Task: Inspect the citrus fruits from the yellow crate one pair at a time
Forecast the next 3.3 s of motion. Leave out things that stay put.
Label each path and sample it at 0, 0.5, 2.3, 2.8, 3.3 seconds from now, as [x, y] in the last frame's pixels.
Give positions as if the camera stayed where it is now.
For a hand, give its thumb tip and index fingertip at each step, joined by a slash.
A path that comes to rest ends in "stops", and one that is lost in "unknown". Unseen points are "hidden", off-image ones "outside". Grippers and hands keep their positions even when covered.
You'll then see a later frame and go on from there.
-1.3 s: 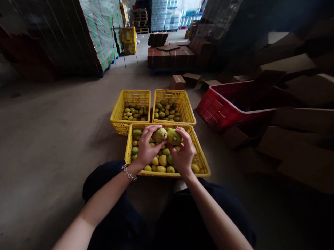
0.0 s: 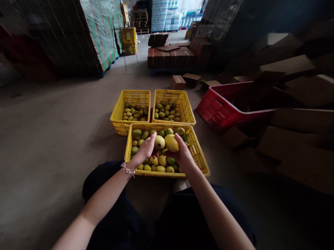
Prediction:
small yellow-green lemon: [159, 142] [158, 142] [150, 139] stops
left hand: [156, 132]/[161, 146] [161, 135]/[155, 138] [148, 130]/[151, 132] [148, 131]/[153, 134] [147, 134]/[150, 134]
right hand: [173, 134]/[166, 138] [171, 135]/[169, 139] [175, 141]/[170, 141] [177, 143]/[171, 141] unknown

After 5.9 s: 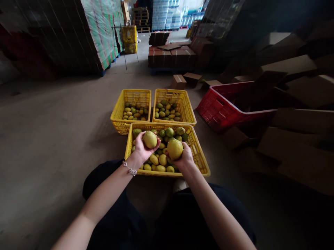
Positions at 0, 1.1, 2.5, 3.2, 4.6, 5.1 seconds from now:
small yellow-green lemon: [150, 140] [154, 141] [156, 134] [167, 203] hidden hidden
large round yellow lemon: hidden [174, 146] [176, 135] [198, 140] [170, 113] hidden
left hand: [147, 132]/[152, 131] [149, 132]/[159, 131] [152, 127]/[156, 122] [176, 199]/[174, 202] [133, 149]/[132, 147] [143, 160]/[144, 161]

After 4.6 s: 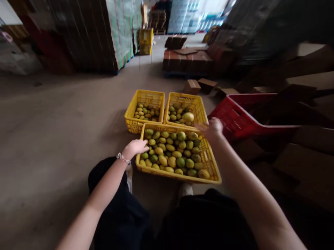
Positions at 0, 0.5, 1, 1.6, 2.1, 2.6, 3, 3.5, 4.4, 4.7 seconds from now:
large elongated blemished yellow lemon: hidden hidden hidden [193, 139] [209, 151] [209, 148] [209, 148] [206, 145] [192, 143] [193, 144]
small oval yellow lemon: hidden hidden hidden hidden hidden hidden hidden [163, 147] [176, 141] [177, 142]
left hand: [148, 149]/[146, 147] [154, 160]/[155, 161] [159, 153]/[162, 154] [193, 144]/[188, 134] [156, 154]/[156, 158] [139, 168]/[145, 162] [140, 169]/[145, 164] [164, 149]/[159, 149] [185, 149]/[180, 136] [185, 150]/[181, 136]
right hand: [212, 119]/[209, 119] [211, 147]/[210, 141] [214, 142]/[214, 140] [205, 142]/[201, 143] [214, 144]/[213, 145] [213, 143]/[214, 145] [214, 144]/[214, 145] [208, 141]/[210, 141] [184, 148]/[191, 134] [183, 149]/[191, 135]

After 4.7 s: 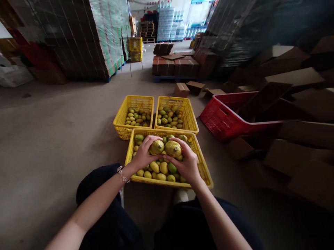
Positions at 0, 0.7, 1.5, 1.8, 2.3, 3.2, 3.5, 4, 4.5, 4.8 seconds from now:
large elongated blemished yellow lemon: [173, 149] [171, 148] [169, 147] [171, 145] [171, 147] [170, 147] [166, 151] [172, 152] stops
small oval yellow lemon: [158, 147] [152, 149] [155, 147] [157, 146] [156, 148] [156, 142] [153, 147] [149, 148] stops
left hand: [165, 155]/[162, 141] [150, 141]/[152, 148] [161, 146]/[160, 142] [165, 153]/[163, 139] [163, 152]/[159, 142] [154, 139]/[154, 140] [159, 145]/[156, 142] [147, 139]/[153, 142] [148, 139]/[151, 140] [147, 141]/[148, 142]

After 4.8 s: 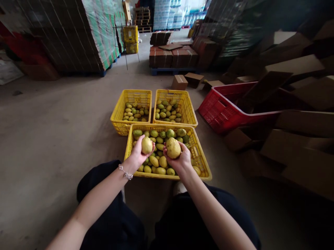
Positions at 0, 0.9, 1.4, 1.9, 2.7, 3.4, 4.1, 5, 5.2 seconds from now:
left hand: [146, 137]/[147, 138] [145, 134]/[145, 137] [146, 134]/[149, 137] [147, 134]/[149, 136] [146, 139]/[150, 139] [142, 135]/[145, 137] [144, 136]/[148, 138] [148, 139]/[151, 140] [148, 141]/[153, 141]
right hand: [176, 142]/[172, 140] [171, 138]/[169, 142] [170, 138]/[167, 141] [170, 140]/[166, 142] [172, 142]/[170, 143] [174, 143]/[173, 142] [175, 145]/[171, 142] stops

